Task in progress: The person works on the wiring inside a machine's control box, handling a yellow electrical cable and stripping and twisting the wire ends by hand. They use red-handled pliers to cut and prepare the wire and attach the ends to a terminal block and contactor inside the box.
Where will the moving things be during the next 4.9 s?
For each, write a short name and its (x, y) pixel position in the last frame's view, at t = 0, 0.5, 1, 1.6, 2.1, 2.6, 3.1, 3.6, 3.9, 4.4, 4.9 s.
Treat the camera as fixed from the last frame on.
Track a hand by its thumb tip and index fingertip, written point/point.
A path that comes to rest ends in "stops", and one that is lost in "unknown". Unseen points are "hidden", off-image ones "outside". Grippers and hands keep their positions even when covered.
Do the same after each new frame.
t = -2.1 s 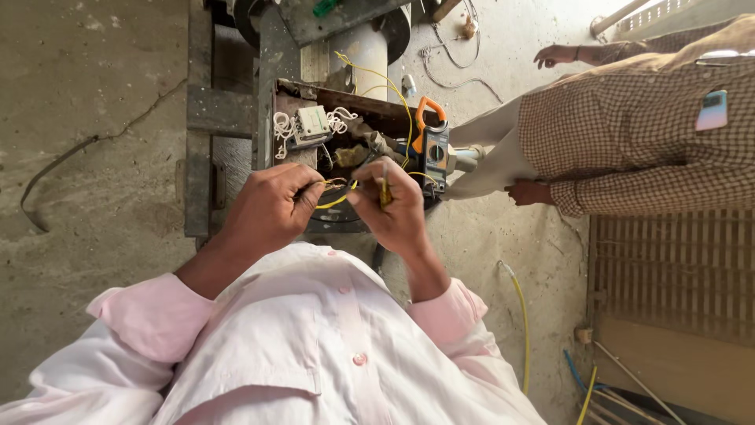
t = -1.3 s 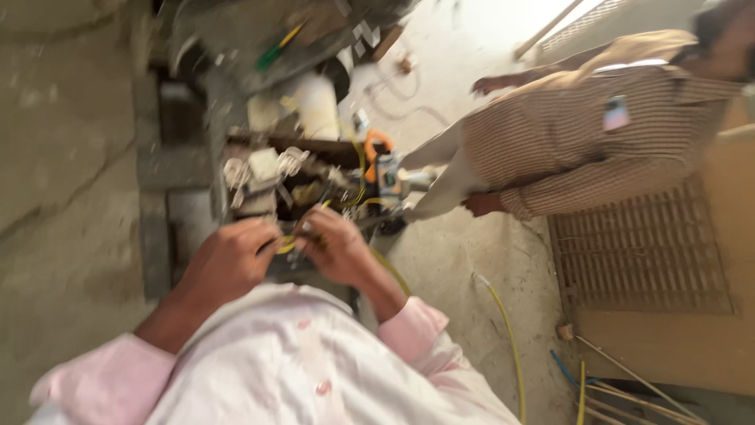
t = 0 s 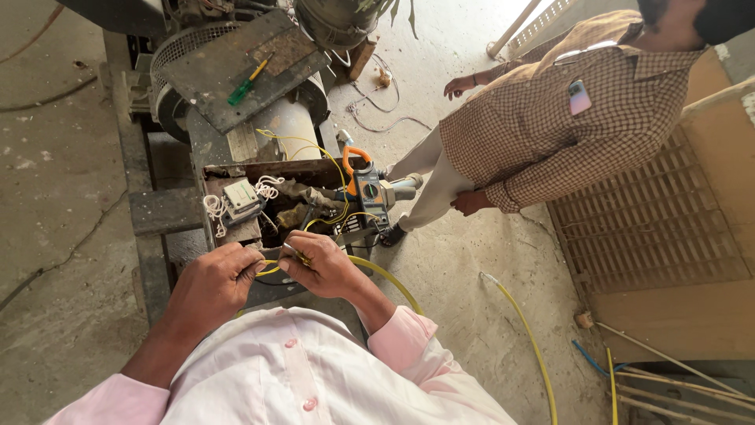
thin yellow twisted wire: (269, 270) (270, 272) (271, 271) (273, 271) (275, 274) (278, 275) (280, 273) (287, 277) (288, 276) (277, 274) (274, 270)
yellow tester screwdriver: (302, 257) (305, 259) (307, 256) (311, 254) (311, 258) (312, 264) (346, 300) (324, 342) (325, 340) (320, 310) (313, 269)
left hand: (259, 268)/(260, 259) (262, 269)/(260, 262) (263, 268)/(262, 260) (266, 265)/(265, 257) (267, 271)/(266, 262) (272, 277)/(271, 268) (254, 275)/(253, 268) (261, 277)/(261, 270) (264, 276)/(263, 269) (257, 265)/(255, 259) (258, 269)/(256, 266)
right hand: (278, 263)/(290, 261) (280, 265)/(289, 262) (283, 264)/(289, 261) (284, 264)/(291, 257) (284, 265)/(289, 261) (289, 272)/(296, 267) (340, 304)/(341, 297) (320, 341)/(324, 338) (320, 342)/(325, 338) (329, 313)/(335, 297) (289, 275)/(289, 264)

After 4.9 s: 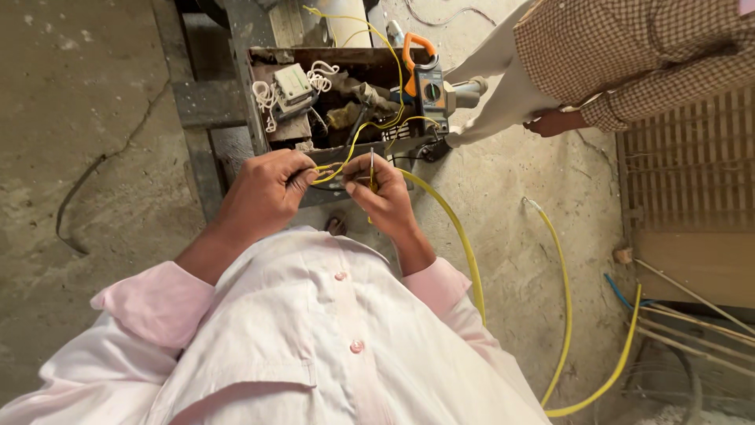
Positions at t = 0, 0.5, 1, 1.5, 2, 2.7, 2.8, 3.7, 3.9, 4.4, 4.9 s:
thin yellow twisted wire: (330, 177) (317, 181) (313, 195) (310, 201) (313, 193) (317, 193) (313, 191) (258, 194) (258, 201) (275, 210) (329, 210)
yellow tester screwdriver: (373, 181) (350, 179) (360, 187) (356, 187) (344, 194) (362, 180) (365, 194) (296, 147) stops
left hand: (314, 173)/(311, 170) (305, 181)/(303, 178) (298, 174)/(296, 170) (302, 177)/(302, 175) (306, 175)/(304, 170) (305, 164)/(303, 160) (297, 157)/(297, 154) (211, 170)/(221, 174) (217, 175)/(227, 179) (242, 173)/(249, 182) (286, 170)/(287, 176)
right hand: (346, 184)/(346, 171) (328, 181)/(329, 177) (338, 177)/(337, 179) (327, 185)/(331, 186) (331, 195)/(332, 182) (337, 174)/(337, 180) (353, 159)/(345, 168) (311, 158)/(315, 153) (310, 167)/(315, 156) (354, 148)/(366, 137) (509, 50)/(513, 46)

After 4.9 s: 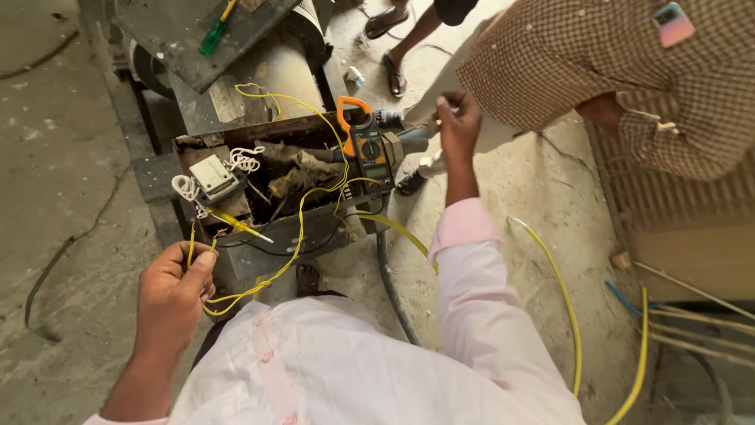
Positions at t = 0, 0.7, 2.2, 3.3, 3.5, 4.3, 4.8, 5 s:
thin yellow twisted wire: (262, 284) (282, 285) (339, 238) (355, 218) (344, 211) (367, 211) (380, 214) (384, 216)
red-handled pliers: hidden (466, 33) (375, 218) (394, 186) (389, 184) (383, 244) (392, 240) (400, 243)
left hand: (211, 252)/(215, 257) (229, 267)/(238, 270) (335, 185)/(348, 185) (361, 226)/(354, 227) (353, 221)/(350, 219) (375, 212)/(371, 212) (387, 218)/(380, 219) (393, 219)/(386, 221)
right hand: (438, 101)/(441, 96) (453, 23)/outside (383, 259)/(368, 239) (372, 224)/(373, 216) (371, 222)/(368, 212) (392, 287)/(377, 245) (395, 284)/(383, 253) (402, 286)/(391, 271)

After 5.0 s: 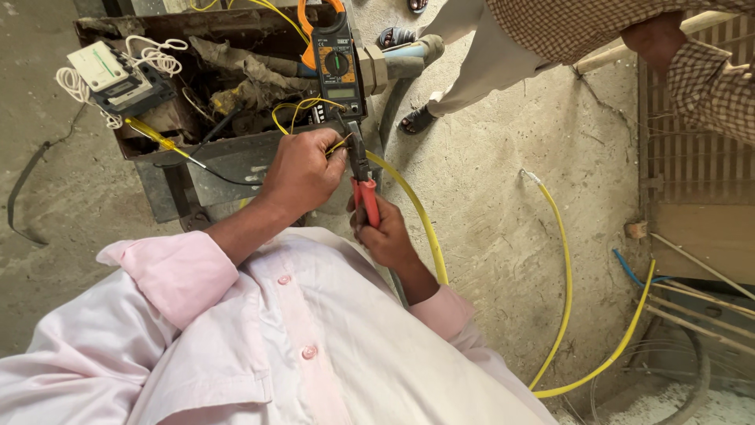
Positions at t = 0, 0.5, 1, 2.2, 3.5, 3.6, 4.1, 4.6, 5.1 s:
thin yellow twisted wire: (336, 145) (296, 135) (296, 124) (291, 137) (265, 194) (259, 193) (231, 193) (226, 189) (211, 195)
red-handled pliers: (363, 181) (432, 167) (366, 186) (351, 185) (288, 33) (277, 7) outside (239, 3) (236, 15)
left hand: (346, 150)/(339, 151) (337, 168)/(334, 167) (324, 147)/(325, 158) (320, 166)/(324, 157) (224, 163)/(222, 167) (221, 165)/(217, 171) (182, 177)/(181, 179) (178, 162)/(178, 167) (199, 161)/(195, 157)
right hand: (360, 230)/(349, 212) (417, 208)/(410, 182) (380, 236)/(355, 192) (365, 229)/(341, 192) (297, 95)/(286, 74) (266, 60)/(260, 35) outside (235, 16)/(263, 6) (210, 156)/(196, 150)

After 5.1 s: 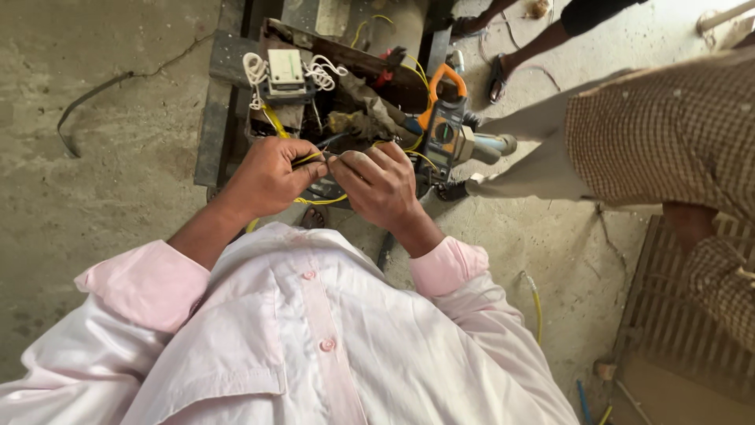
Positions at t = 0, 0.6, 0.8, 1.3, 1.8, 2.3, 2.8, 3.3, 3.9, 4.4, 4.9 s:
thin yellow twisted wire: (321, 201) (338, 218) (334, 214) (357, 204) (366, 192) (361, 196) (359, 202) (335, 211) (282, 191) (283, 174) (282, 167)
yellow tester screwdriver: (275, 122) (275, 122) (275, 122) (275, 122) (275, 122) (275, 122) (275, 122) (275, 122) (282, 116) (342, 132) (281, 85)
left hand: (324, 171)/(320, 165) (343, 192)/(337, 185) (343, 195)/(340, 186) (355, 210)/(353, 204) (355, 200)/(350, 194) (356, 208)/(353, 198) (348, 213)/(349, 203) (316, 188)/(309, 185) (253, 117)/(254, 121) (276, 103)/(276, 97) (274, 75)/(267, 67)
right hand: (338, 171)/(335, 164) (362, 199)/(362, 191) (351, 202)/(356, 201) (366, 209)/(365, 197) (383, 181)/(377, 195) (362, 209)/(368, 204) (358, 217)/(361, 208) (372, 171)/(380, 180) (277, 126)/(288, 108) (356, 136)/(365, 119) (299, 97)/(302, 84)

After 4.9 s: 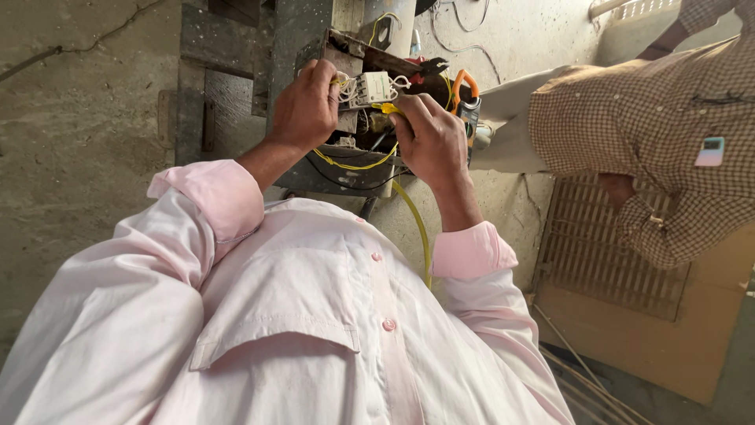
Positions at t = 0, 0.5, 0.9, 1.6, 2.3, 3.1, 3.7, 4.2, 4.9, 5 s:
yellow tester screwdriver: (386, 107) (368, 98) (369, 99) (373, 99) (371, 96) (376, 97) (411, 84) hidden hidden hidden
left hand: (339, 85)/(333, 79) (341, 88)/(333, 63) (357, 116)/(351, 70) (357, 111)/(354, 71) (358, 109)/(356, 68) (361, 111)/(360, 62) (333, 104)/(332, 107) (350, 122)/(345, 122) (338, 116)/(331, 112) (338, 114)/(332, 109)
right hand: (392, 115)/(399, 105) (376, 102)/(383, 95) (376, 101)/(386, 95) (379, 100)/(381, 93) (375, 89)/(389, 89) (381, 90)/(388, 81) (408, 66)/(417, 70) (367, 125)/(375, 119) (382, 110)/(385, 76) (382, 110)/(385, 75)

